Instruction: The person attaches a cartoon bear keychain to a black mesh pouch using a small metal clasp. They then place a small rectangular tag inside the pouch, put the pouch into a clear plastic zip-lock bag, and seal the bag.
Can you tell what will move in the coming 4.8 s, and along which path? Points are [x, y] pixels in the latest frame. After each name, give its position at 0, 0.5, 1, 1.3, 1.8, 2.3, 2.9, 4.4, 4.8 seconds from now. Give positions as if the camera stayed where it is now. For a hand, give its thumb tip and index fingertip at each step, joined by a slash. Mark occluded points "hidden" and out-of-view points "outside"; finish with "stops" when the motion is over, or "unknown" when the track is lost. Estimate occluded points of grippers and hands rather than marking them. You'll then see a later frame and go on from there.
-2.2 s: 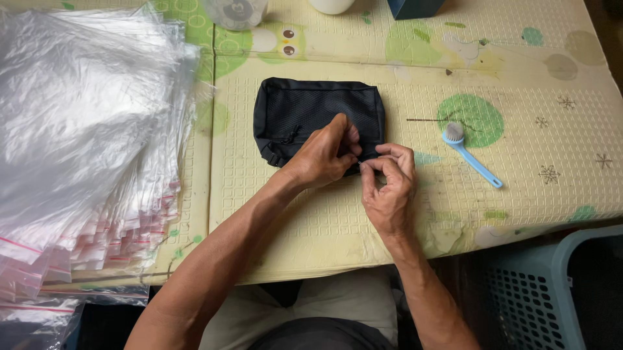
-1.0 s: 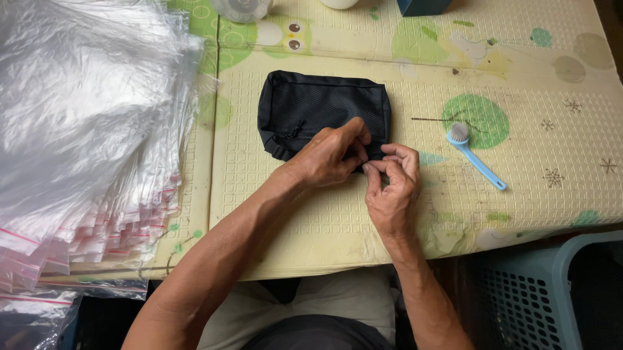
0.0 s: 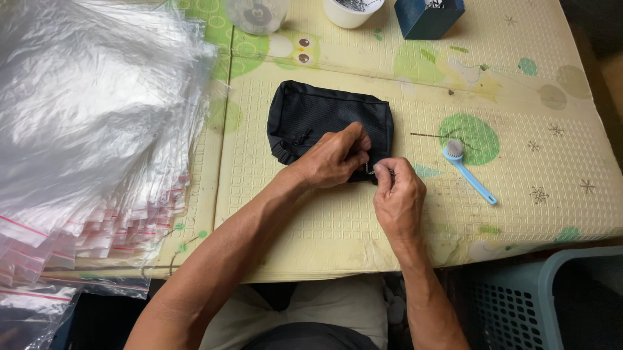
cartoon bear keychain charm: [258, 16] [258, 16] [258, 16] [258, 16] [258, 16] [258, 16] [258, 16] [258, 16] [259, 2]
left hand: [367, 160]/[367, 150] [365, 161]/[365, 150] [361, 162]/[362, 151] [361, 162]/[361, 151] [362, 162]/[359, 152] [362, 162]/[359, 153] [362, 159]/[360, 151] [359, 161]/[360, 149] outside
right hand: [380, 162]/[380, 167] [383, 169]/[371, 165] [367, 168]/[369, 171] [369, 166]/[381, 170] [372, 171]/[375, 170] [380, 176]/[377, 170] [368, 164]/[369, 168] stops

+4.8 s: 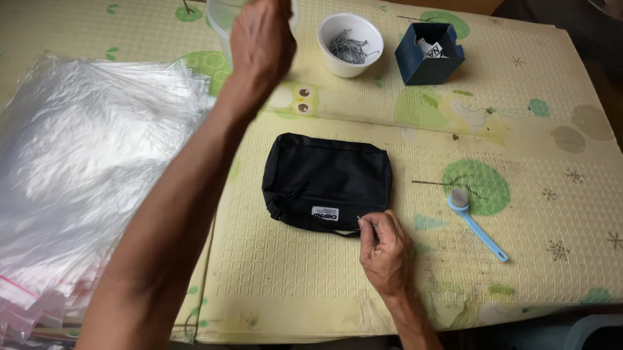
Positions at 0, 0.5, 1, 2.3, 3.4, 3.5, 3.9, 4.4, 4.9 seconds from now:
cartoon bear keychain charm: [259, 59] [260, 44] [262, 30] hidden [344, 211] [345, 213] [347, 201] [354, 211] [355, 217]
small metal ball chain with clasp: [360, 218] [359, 215] [359, 215] [359, 222] [365, 215] [365, 218] [368, 217] [372, 214] [376, 216]
left hand: [268, 16]/[287, 21] [253, 52]/[255, 51] [254, 56]/[251, 42] unknown

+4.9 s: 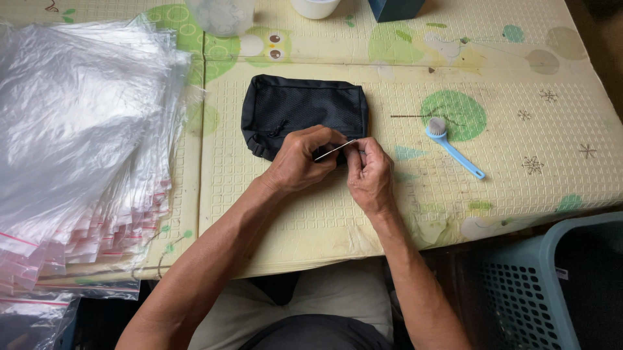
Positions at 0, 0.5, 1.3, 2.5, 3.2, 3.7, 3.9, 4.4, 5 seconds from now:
cartoon bear keychain charm: [334, 150] [332, 151] [337, 165] [331, 170] [329, 171] [324, 162] [320, 153] stops
small metal ball chain with clasp: [353, 145] [354, 145] hidden hidden hidden [342, 152] [343, 148] [340, 152] [348, 157]
left hand: [336, 154]/[344, 144] [333, 129]/[340, 137] [339, 147]/[338, 134] [333, 150]/[329, 146] [328, 147]/[326, 139] [334, 188]/[330, 151] [316, 174]/[332, 153] [330, 171]/[335, 148] [334, 157]/[337, 152]
right hand: [348, 145]/[347, 148] [348, 145]/[347, 150] [351, 156]/[344, 156] [344, 146]/[344, 148] [344, 148]/[341, 149] [348, 148]/[342, 149] [349, 149]/[343, 151] [346, 151]/[340, 152] [345, 166]/[350, 154]

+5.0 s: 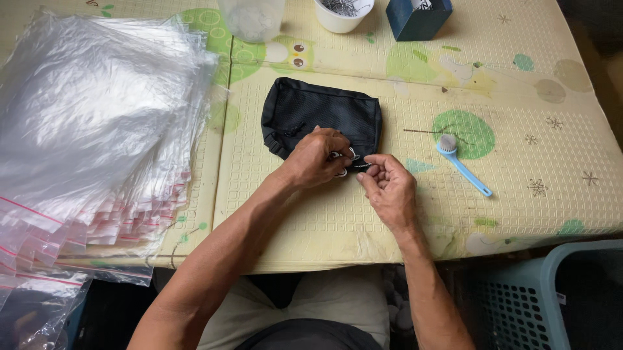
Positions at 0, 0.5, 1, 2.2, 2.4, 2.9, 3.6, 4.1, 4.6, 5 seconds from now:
left hand: [349, 163]/[352, 159] [365, 158]/[361, 159] [357, 157]/[354, 155] [359, 161]/[354, 160] [359, 161]/[355, 160] [360, 159]/[357, 159] [359, 158]/[358, 157] [359, 160]/[358, 161] [357, 156]/[356, 157] [358, 153]/[358, 156]
right hand: [359, 173]/[364, 162] [372, 163]/[371, 166] [369, 168]/[375, 161] [371, 166]/[373, 168] [367, 162]/[370, 163] [364, 158]/[377, 152] [360, 158]/[379, 153] [358, 157]/[378, 155] [360, 160]/[370, 158] [373, 156]/[384, 158]

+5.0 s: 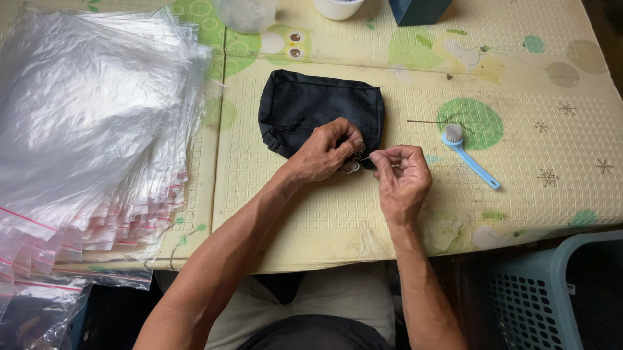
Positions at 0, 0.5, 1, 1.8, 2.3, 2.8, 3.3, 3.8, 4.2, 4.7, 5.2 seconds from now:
cartoon bear keychain charm: [349, 160] [351, 160] [351, 167] [358, 158] [361, 164] [364, 170] [360, 165] [356, 165] stops
small metal ball chain with clasp: [366, 158] [370, 158] [364, 152] [370, 156] [374, 158] [376, 162] [374, 173] [369, 159] [369, 161] stops
left hand: [359, 148]/[360, 151] [362, 144]/[358, 147] [363, 150]/[360, 149] [366, 164]/[364, 160] [366, 163]/[364, 159] [371, 161]/[367, 158] [370, 158]/[365, 155] [367, 159]/[362, 155] stops
right hand: [375, 151]/[387, 152] [389, 144]/[392, 137] [361, 155]/[358, 157] [371, 155]/[372, 156] [370, 170]/[378, 163] [383, 164]/[374, 164] [384, 165]/[380, 156] [372, 162]/[368, 163] [372, 158]/[372, 158] stops

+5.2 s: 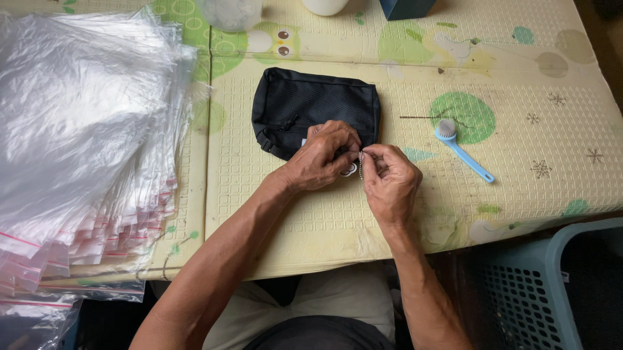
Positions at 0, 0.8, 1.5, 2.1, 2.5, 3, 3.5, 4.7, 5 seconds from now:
cartoon bear keychain charm: [348, 165] [347, 161] [346, 158] [346, 153] [346, 156] [341, 156] [343, 157] [333, 157] [342, 164]
small metal ball chain with clasp: [361, 164] [359, 157] [359, 152] [358, 161] [355, 160] [356, 161] [357, 160] [357, 159] [364, 164]
left hand: [357, 159]/[354, 157] [357, 157]/[354, 149] [355, 159]/[352, 151] [350, 159]/[348, 145] [349, 161]/[342, 152] [341, 157]/[338, 153] [348, 157]/[338, 151] [275, 110]/[247, 88] [268, 116]/[256, 95]
right hand: [369, 153]/[366, 152] [366, 157]/[360, 159] [366, 155]/[359, 158] [369, 160]/[365, 162] [367, 169]/[362, 167] [365, 166]/[362, 168] [367, 170]/[362, 173] [431, 61]/[428, 67] outside

